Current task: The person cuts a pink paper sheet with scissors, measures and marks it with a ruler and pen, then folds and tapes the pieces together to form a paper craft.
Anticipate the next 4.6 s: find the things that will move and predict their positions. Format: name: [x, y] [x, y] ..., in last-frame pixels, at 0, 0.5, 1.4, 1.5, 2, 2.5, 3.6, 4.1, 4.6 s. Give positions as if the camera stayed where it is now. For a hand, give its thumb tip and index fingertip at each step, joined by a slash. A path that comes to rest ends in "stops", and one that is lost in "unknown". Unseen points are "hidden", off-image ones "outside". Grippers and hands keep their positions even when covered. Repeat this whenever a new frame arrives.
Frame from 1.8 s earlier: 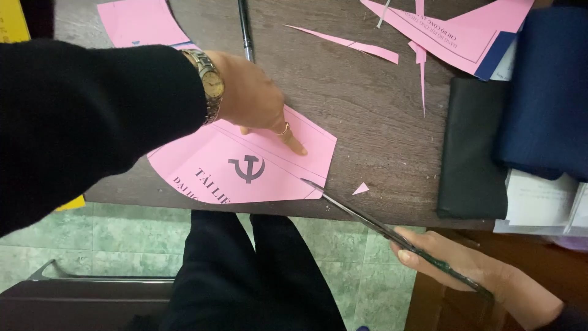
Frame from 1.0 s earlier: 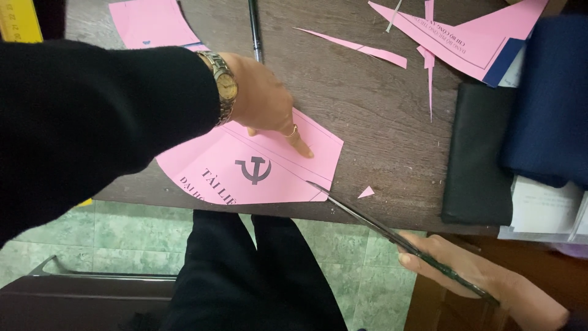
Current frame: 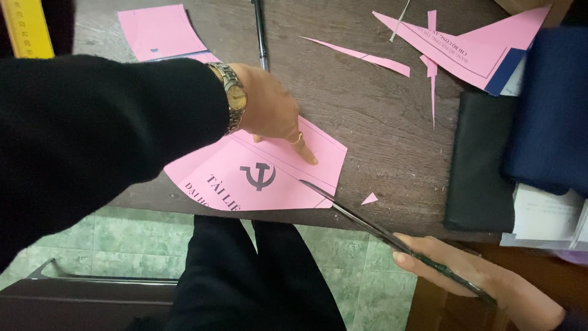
large green-handled scissors: [397, 242] [397, 243] [390, 237] [389, 237] [378, 229] [377, 228] [367, 223] [366, 223] [357, 217]
long curved pink paper strip: [283, 149] [282, 150] [279, 150] [280, 145] [268, 128] [262, 122] [260, 124] [257, 123] [252, 120]
left hand: [272, 134]/[315, 159] [274, 131]/[313, 160] [280, 138]/[306, 142] [264, 116]/[297, 123] [254, 130]/[261, 123] [254, 129]/[263, 120] [253, 129]/[263, 118] [252, 129]/[262, 118] [248, 124]/[261, 119]
right hand: [399, 259]/[388, 256] [394, 258]/[404, 272] [381, 250]/[399, 264] [383, 252]/[395, 263] [373, 242]/[370, 253] [371, 240]/[359, 239] [373, 248]/[359, 221] [359, 235]/[367, 249] [349, 229]/[360, 246]

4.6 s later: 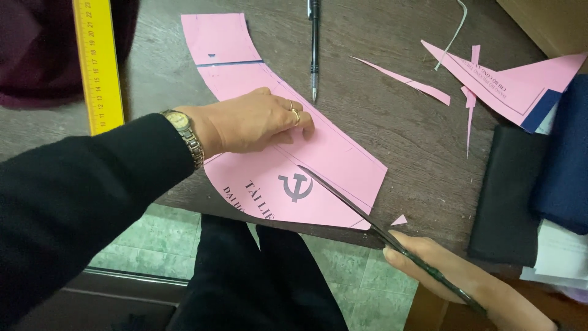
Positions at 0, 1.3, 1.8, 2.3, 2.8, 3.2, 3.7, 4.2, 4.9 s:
large green-handled scissors: [390, 240] [384, 231] [378, 227] [378, 224] [366, 217] [361, 212] [359, 210] [358, 207] [350, 202]
long curved pink paper strip: [298, 134] [291, 124] [284, 120] [282, 117] stops
left hand: [294, 137]/[306, 134] [282, 135]/[293, 117] [269, 120]/[293, 118] [271, 113]/[293, 118] [268, 113]/[293, 119] [268, 110]/[294, 119] [267, 109]/[293, 117] [274, 102]/[286, 114] [276, 104]/[295, 120]
right hand: [382, 251]/[391, 268] [375, 245]/[390, 258] [366, 239]/[363, 249] [381, 252]/[385, 262] [353, 225]/[338, 208] [347, 219]/[331, 213] [347, 217]/[328, 209] [340, 213]/[323, 204] [331, 208]/[316, 201]

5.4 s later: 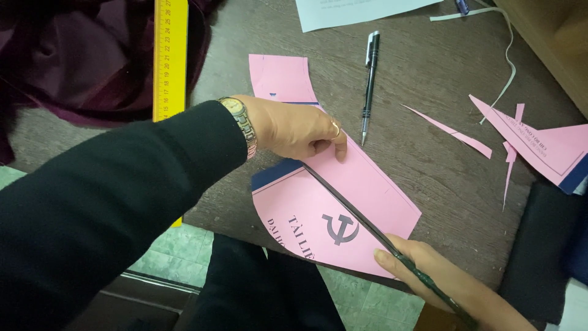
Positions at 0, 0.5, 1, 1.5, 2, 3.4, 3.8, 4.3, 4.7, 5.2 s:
large green-handled scissors: [388, 246] [386, 243] [419, 261] [562, 270] outside outside outside [562, 191] outside outside
long curved pink paper strip: [327, 156] [327, 157] [334, 160] [360, 172] [360, 172] [360, 172] [360, 172] [360, 172] [328, 161] [344, 160]
pink paper piece with hammer-and-sickle emblem: [322, 223] [322, 224] [301, 223] [304, 240] [506, 96] outside stops
black pen: [369, 87] [369, 87] [369, 87] [369, 87] [369, 87] [369, 87] [369, 87] [463, 68] outside outside
long thin pink paper sliver: [456, 133] [456, 133] [456, 133] [456, 133] [456, 133] [456, 133] [508, 149] [529, 144] stops
left hand: [325, 144]/[341, 160] [324, 143]/[342, 160] [326, 146]/[340, 156] [294, 271]/[332, 255] [492, 118]/[577, 111] [441, 260]/[456, 242] [491, 134]/[488, 133] [397, 101]/[398, 80] [283, 83]/[279, 33] [274, 99]/[273, 57]
right hand: [376, 253]/[381, 268] [370, 248]/[379, 265] [410, 278]/[415, 282] [488, 265]/[497, 270] [498, 287]/[507, 284] [506, 274]/[534, 263] [493, 290]/[514, 270] [495, 221]/[522, 196] [469, 215]/[487, 193] [404, 146]/[396, 131]

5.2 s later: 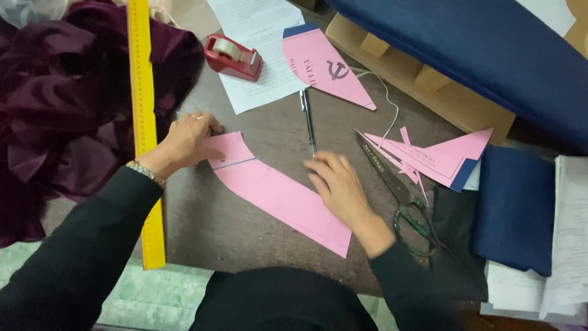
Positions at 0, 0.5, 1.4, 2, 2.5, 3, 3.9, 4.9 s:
long curved pink paper strip: [274, 193] [282, 173] [260, 180] [256, 191] [262, 199] [263, 197] [253, 205] [253, 205]
black pen: [308, 122] [308, 122] [308, 122] [308, 122] [308, 122] [308, 122] [322, 118] [332, 225]
long yellow ruler: [144, 120] [144, 120] [144, 120] [144, 120] [144, 120] [144, 120] [142, 116] [280, 200]
left hand: [223, 158]/[218, 130] [213, 125]/[210, 122] [175, 193]/[182, 195] [175, 231]/[180, 223] [203, 229]/[198, 222] [243, 227]/[247, 190] [169, 185]/[142, 164] [230, 194]/[222, 173]
right hand: [312, 176]/[306, 167] [309, 193]/[315, 190] [354, 198]/[347, 192] [333, 208]/[326, 198] [391, 197]/[387, 189] [416, 233]/[423, 206] [335, 136]/[336, 125] [318, 225]/[316, 200]

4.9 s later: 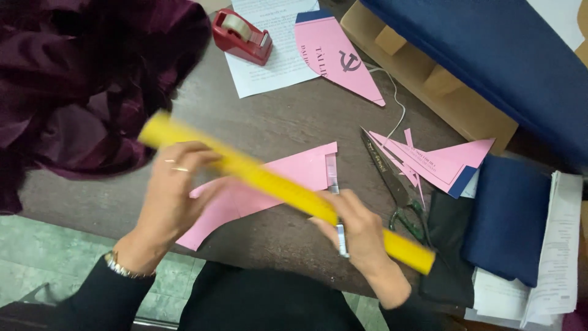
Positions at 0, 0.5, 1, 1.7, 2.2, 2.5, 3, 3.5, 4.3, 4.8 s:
long curved pink paper strip: [248, 195] [254, 198] [286, 221] [298, 229] stops
black pen: [339, 221] [333, 203] [317, 171] [304, 169] [315, 163] [336, 170] [340, 170] stops
long yellow ruler: [283, 190] [302, 167] [288, 159] [265, 151] [176, 101] [194, 104] [207, 105] [209, 105] stops
left hand: [226, 180]/[220, 157] [222, 227]/[212, 216] [275, 266]/[273, 254] [251, 160]/[270, 143] [244, 153]/[264, 132] [266, 156]/[280, 139] [262, 153]/[282, 144] stops
right hand: [314, 220]/[315, 194] [307, 205]/[323, 184] [302, 181]/[305, 162] [289, 181]/[288, 162] [292, 176]/[302, 152] [312, 177]/[326, 159] [316, 176]/[334, 160] stops

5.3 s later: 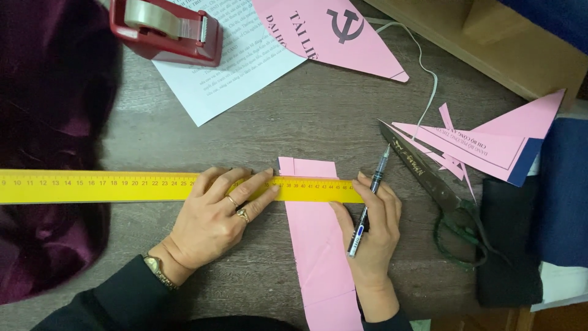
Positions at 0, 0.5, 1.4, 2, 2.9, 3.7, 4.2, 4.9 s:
long curved pink paper strip: [320, 250] [320, 250] [320, 250] [320, 250] [320, 250] [320, 250] [325, 209] [217, 188]
black pen: [369, 202] [369, 202] [369, 202] [353, 182] [387, 157] [377, 155] stops
long yellow ruler: [153, 187] [153, 186] [151, 185] [136, 183] [149, 177] [109, 100] [116, 96] [116, 96]
left hand: [252, 200]/[277, 186] [252, 200]/[277, 185] [286, 240]/[306, 199] [286, 241]/[304, 198] [217, 197]/[228, 170] [211, 97]/[208, 32] [284, 269]/[280, 212] [198, 196]/[189, 168]
right hand: [334, 201]/[356, 183] [333, 200]/[356, 183] [335, 203]/[356, 185] [330, 182]/[319, 178] [386, 171]/[395, 157] [318, 249]/[351, 210] [347, 223]/[357, 212] [457, 234]/[470, 192]

